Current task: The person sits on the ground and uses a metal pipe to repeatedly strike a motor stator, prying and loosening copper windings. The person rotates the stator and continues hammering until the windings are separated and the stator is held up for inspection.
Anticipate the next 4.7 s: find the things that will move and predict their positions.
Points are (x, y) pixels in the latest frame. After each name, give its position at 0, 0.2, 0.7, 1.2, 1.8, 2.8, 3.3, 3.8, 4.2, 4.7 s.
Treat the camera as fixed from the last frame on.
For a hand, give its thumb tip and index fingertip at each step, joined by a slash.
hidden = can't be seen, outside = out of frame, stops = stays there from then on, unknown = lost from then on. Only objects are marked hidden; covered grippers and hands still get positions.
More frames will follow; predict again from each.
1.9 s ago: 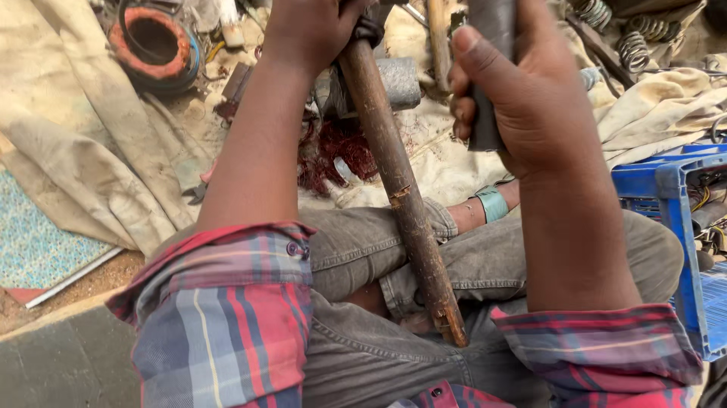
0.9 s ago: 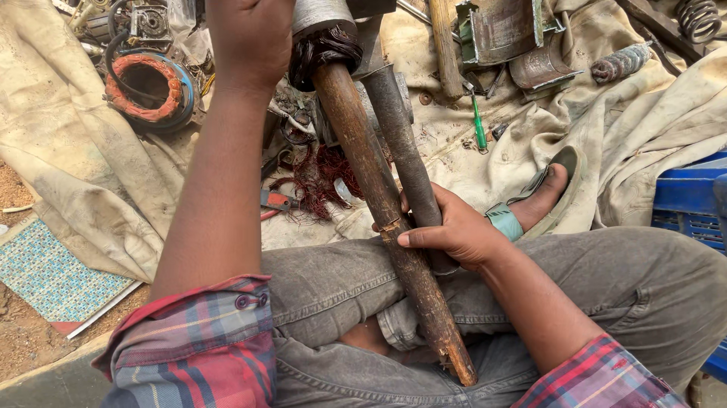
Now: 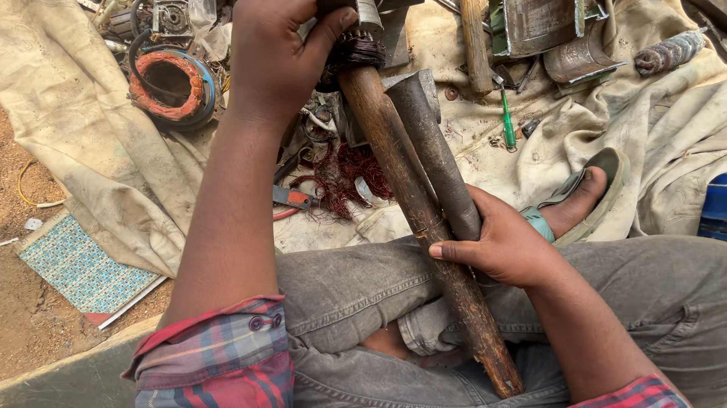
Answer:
dark metal pipe: (443, 170) (442, 171) (549, 83) (632, 124) (574, 9) outside (440, 1) outside (480, 80) (451, 158)
long wooden stick: (418, 210) (418, 209) (405, 221) (405, 221) (405, 221) (405, 221) (405, 221) (405, 221) (405, 221) (421, 201)
silver motor stator with dark copper windings: (358, 28) (360, 37) (360, 48) (362, 40) (357, 17) (354, 19) (347, 7) (348, 7) (341, 6) (340, 6)
flat metal saw blade piece: (335, 6) (362, 19) hidden hidden outside outside (368, 0) outside outside outside
left hand: (345, 11)/(341, 8) (350, 30)/(352, 16) (356, 28)/(346, 26) (373, 20)/(364, 13) (378, 9)/outside (360, 11)/outside (363, 21)/(357, 7) (364, 14)/outside outside outside
right hand: (434, 250)/(436, 201) (440, 251)/(442, 201) (504, 175)/(609, 100) (476, 101)/outside (494, 50)/outside (424, 90)/(454, 33) (432, 91)/(438, 78) (442, 81)/(453, 81) (462, 173)/(465, 159) (440, 218)/(437, 186)

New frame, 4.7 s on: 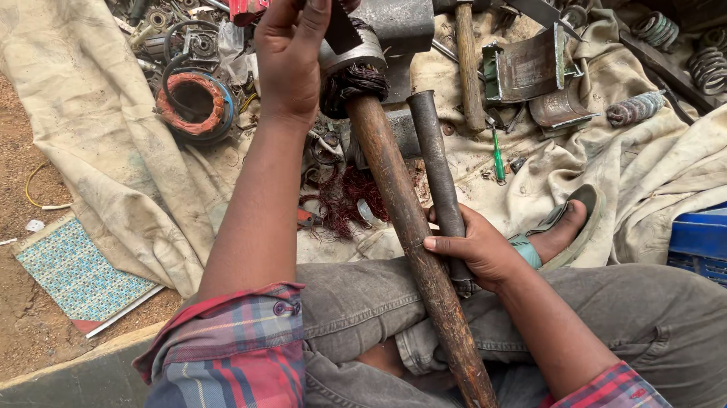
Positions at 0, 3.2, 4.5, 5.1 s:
dark metal pipe: (441, 190) (421, 123) (517, 127) (494, 118)
silver motor stator with dark copper windings: (354, 59) hidden (386, 83) (386, 64)
flat metal saw blade piece: (338, 27) hidden hidden (373, 42)
right hand: (429, 243)/(427, 216) (431, 115)/(445, 118) (487, 156)/(496, 154) (467, 156)/(468, 166)

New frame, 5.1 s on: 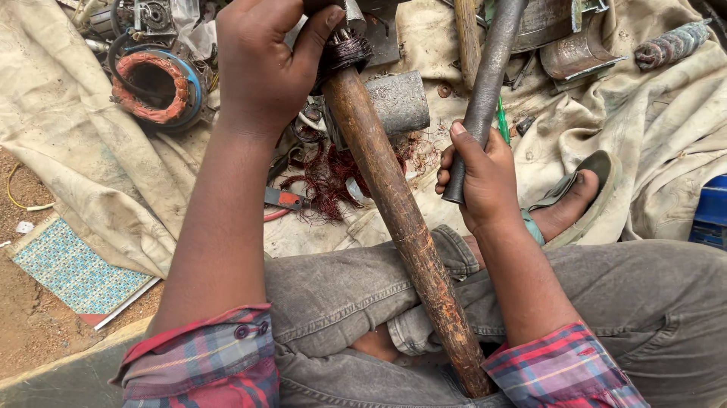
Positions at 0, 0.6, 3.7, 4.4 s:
dark metal pipe: (488, 79) (488, 73) (524, 136) (405, 167)
flat metal saw blade piece: (324, 5) (350, 19) hidden (321, 57)
left hand: (334, 4)/outside (336, 30)/(338, 17) unknown
right hand: (457, 127)/(460, 137) (455, 144)/(527, 82) (470, 195)/(474, 166) (408, 236)/(387, 196)

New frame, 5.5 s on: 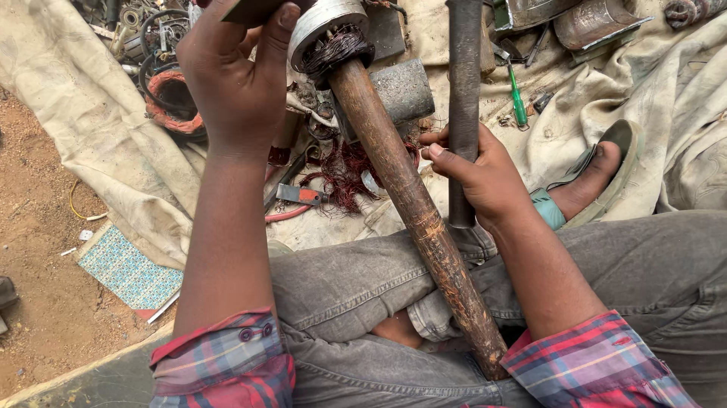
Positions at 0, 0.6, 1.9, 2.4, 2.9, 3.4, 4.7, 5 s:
dark metal pipe: (463, 108) (493, 89) outside (557, 57) (376, 29) (532, 81) (393, 19) (510, 5)
silver motor stator with dark copper windings: (328, 27) (342, 41) (325, 15) (324, 16) (330, 12) (313, 14) (328, 14) (336, 25)
flat metal saw blade piece: (256, 10) hidden outside (341, 1) (343, 0) (352, 51) (354, 2) outside
left hand: (296, 25)/(292, 13) (326, 22)/(320, 21) (344, 14)/(335, 4) (340, 14)/(333, 0) (343, 11)/(334, 1) (335, 46)/(341, 33) (338, 15)/(336, 3) (342, 15)/(341, 1)
right hand: (433, 155)/(437, 137) (463, 128)/(478, 112) (430, 59)/outside (383, 16)/outside (395, 83)/(414, 48) (491, 126)/(497, 120) (421, 56)/outside (441, 67)/outside

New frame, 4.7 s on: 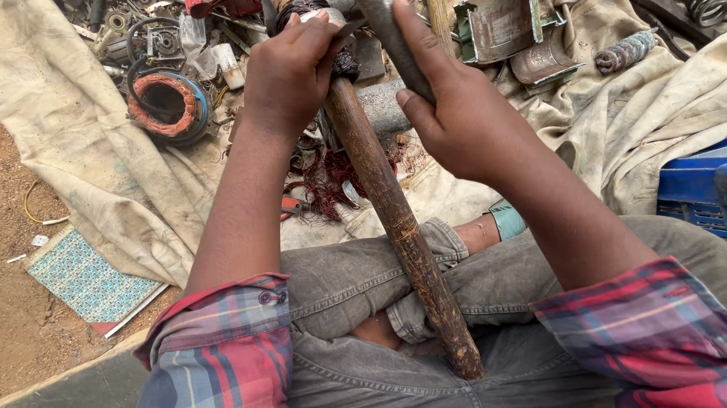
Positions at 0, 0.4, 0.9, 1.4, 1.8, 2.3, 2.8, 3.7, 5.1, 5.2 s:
dark metal pipe: (395, 40) (488, 37) (418, 13) (444, 37) (525, 121) (375, 176) (385, 190) (417, 160) (417, 36) (529, 81)
silver motor stator with dark copper windings: (326, 34) (332, 44) (325, 38) (336, 50) (328, 39) (332, 37) (333, 38) (347, 47) (345, 26) (346, 29)
flat metal saw blade piece: (350, 26) (352, 23) (340, 19) (344, 24) (365, 56) (281, 24) (272, 25) (336, 19) (371, 10) (368, 7)
left hand: (336, 36)/(334, 25) (338, 36)/(338, 24) (334, 33)/(332, 20) (339, 31)/(335, 20) (356, 50)/(345, 41) (271, 14)/(280, 1) (273, 22)/(282, 13) (349, 26)/(341, 13) (368, 20)/(356, 9) (369, 21)/(358, 11)
right hand: (415, 73)/outside (430, 83)/outside (409, 75)/outside (412, 26)/outside (488, 172)/(485, 167) (398, 244)/(390, 211) (409, 236)/(398, 203) (417, 217)/(421, 189) (398, 37)/outside (433, 24)/outside

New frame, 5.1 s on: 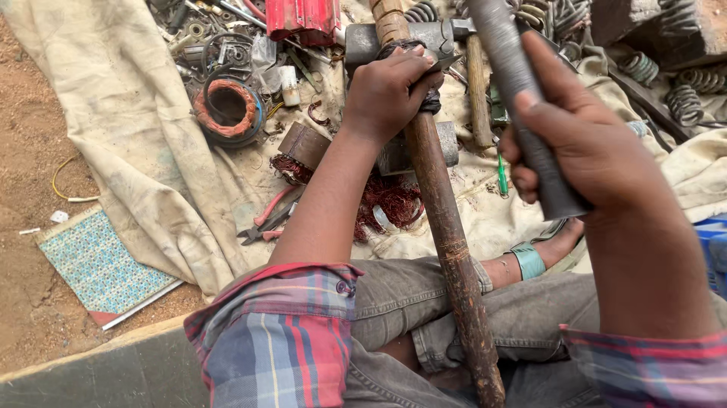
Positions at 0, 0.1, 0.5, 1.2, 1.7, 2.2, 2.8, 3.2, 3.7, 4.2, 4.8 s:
dark metal pipe: (517, 91) (611, 137) (562, 83) (520, 151) (513, 134) (509, 86) (703, 126) (579, 93) (522, 143) (517, 144) (520, 136)
silver motor stator with dark copper windings: (416, 74) (415, 76) (417, 79) (420, 83) (419, 82) (417, 78) (412, 80) (411, 86) (405, 73) (413, 90) (411, 91)
flat metal saw blade piece: (441, 66) (439, 63) (436, 60) (430, 63) (444, 63) (441, 66) (437, 61) (417, 58) (398, 94) (419, 53) (422, 59)
left hand: (437, 73)/(428, 62) (437, 74)/(429, 64) (432, 74)/(424, 66) (431, 74)/(424, 64) (431, 75)/(431, 59) (431, 74)/(427, 65) (424, 71)/(420, 63) (417, 68)/(415, 63) (405, 86)/(401, 81) (426, 66)/(414, 63) (417, 69)/(412, 60)
right hand: (505, 88)/(532, 6) (541, 84)/outside (497, 97)/(565, 8) (505, 181)/(513, 152) (497, 178)/(519, 133) (503, 119)/(529, 42) (565, 92)/(611, 55) (533, 80)/(601, 12) (510, 199)/(503, 191) (505, 186)/(497, 184) (505, 183)/(501, 172)

